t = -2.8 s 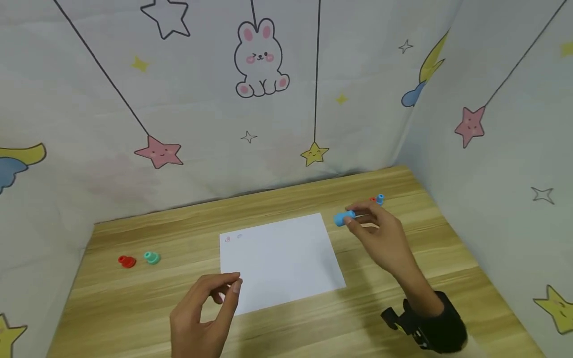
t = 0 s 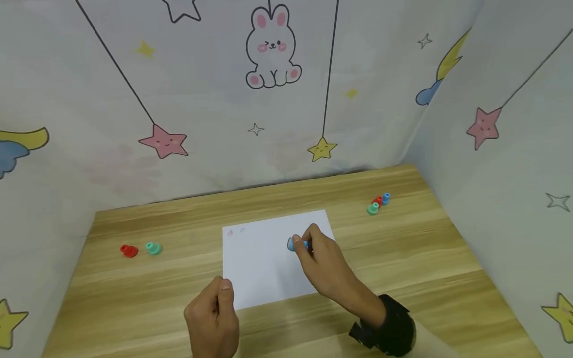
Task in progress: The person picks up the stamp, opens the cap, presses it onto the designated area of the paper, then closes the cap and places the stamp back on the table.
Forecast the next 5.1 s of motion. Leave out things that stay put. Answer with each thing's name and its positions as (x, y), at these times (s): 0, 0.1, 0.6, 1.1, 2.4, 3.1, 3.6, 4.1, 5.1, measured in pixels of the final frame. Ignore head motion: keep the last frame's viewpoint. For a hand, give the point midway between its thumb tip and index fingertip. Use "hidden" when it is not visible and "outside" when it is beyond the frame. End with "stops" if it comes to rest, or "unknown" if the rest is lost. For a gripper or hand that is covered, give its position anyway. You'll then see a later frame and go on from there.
blue stamp: (295, 244) (291, 240) (270, 225) (257, 220) (251, 222) (255, 218) (274, 247) (285, 271) (283, 278)
left hand: (219, 294) (218, 295) (215, 298) (213, 298) (213, 295) (207, 298) (228, 277) (266, 272) (269, 280)
right hand: (292, 241) (287, 238) (263, 226) (249, 220) (250, 226) (248, 221) (269, 246) (284, 270) (281, 277)

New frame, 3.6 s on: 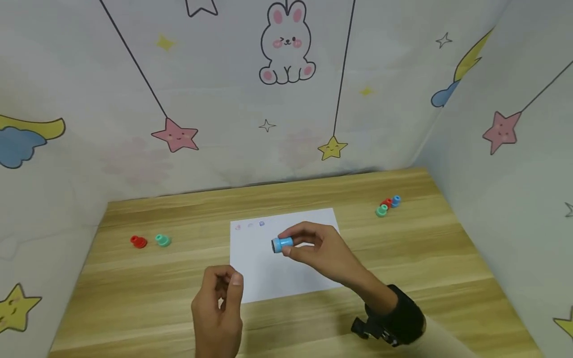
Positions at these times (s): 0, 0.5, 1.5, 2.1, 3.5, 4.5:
blue stamp: (282, 245) (295, 267) (296, 274) (298, 280) (263, 271) (185, 230)
blue stamp cap: hidden (276, 272) (282, 276) (283, 283) (260, 276) hidden
left hand: (236, 273) (274, 269) (276, 277) (279, 284) (248, 271) (177, 230)
right hand: (277, 243) (291, 268) (289, 275) (289, 280) (280, 273) (291, 268)

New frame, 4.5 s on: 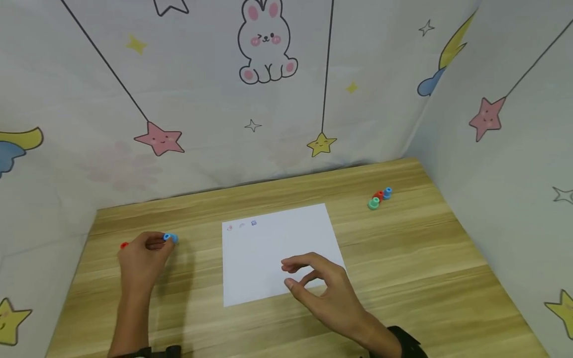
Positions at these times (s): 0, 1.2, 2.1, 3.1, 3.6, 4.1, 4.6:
left hand: (167, 237) (169, 229) (240, 271) (231, 275) (228, 278) stops
right hand: (281, 271) (283, 267) (294, 263) (330, 220) (367, 197) stops

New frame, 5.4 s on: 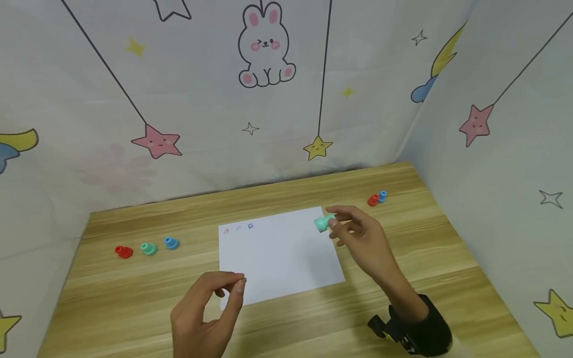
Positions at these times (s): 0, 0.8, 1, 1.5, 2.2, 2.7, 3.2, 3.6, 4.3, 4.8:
mint green stamp: (325, 223) (282, 274) (287, 281) (286, 306) (312, 272) (291, 238) (281, 221) (272, 217) (259, 219) (257, 220)
mint green stamp cap: (320, 225) (275, 276) (281, 282) hidden hidden hidden hidden hidden hidden hidden
left hand: (238, 277) (273, 273) (281, 279) (282, 294) (223, 299) (214, 301) (210, 300) stops
right hand: (323, 216) (282, 266) (285, 272) (285, 295) (311, 265) (290, 234) (276, 219) (266, 217) (253, 219) (252, 221)

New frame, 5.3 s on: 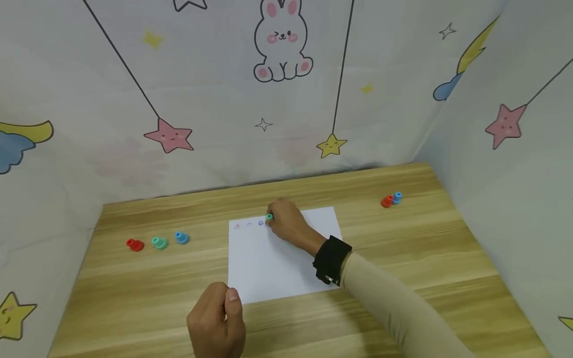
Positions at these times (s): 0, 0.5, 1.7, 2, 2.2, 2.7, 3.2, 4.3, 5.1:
mint green stamp: (269, 218) (284, 202) (294, 268) (293, 271) (292, 277) (289, 279) (287, 281) (244, 275) (199, 232)
mint green stamp cap: hidden hidden (276, 270) (278, 272) (279, 277) (277, 282) (285, 283) (250, 273) hidden
left hand: (225, 297) (231, 287) (276, 268) (274, 272) (275, 277) (276, 281) (275, 284) (238, 270) (191, 229)
right hand: (263, 221) (276, 204) (287, 265) (286, 269) (285, 274) (285, 276) (281, 274) (280, 276) (291, 270)

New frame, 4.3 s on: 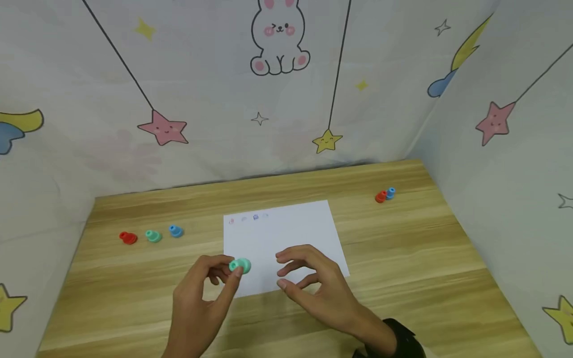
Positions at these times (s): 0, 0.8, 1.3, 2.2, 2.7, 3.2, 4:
mint green stamp: (240, 266) (195, 224) stops
left hand: (233, 263) (186, 223) (187, 222) (188, 220) (202, 223) (233, 252) (224, 262)
right hand: (275, 269) (286, 263) (293, 261) (298, 255) (304, 251) (311, 242) (373, 191)

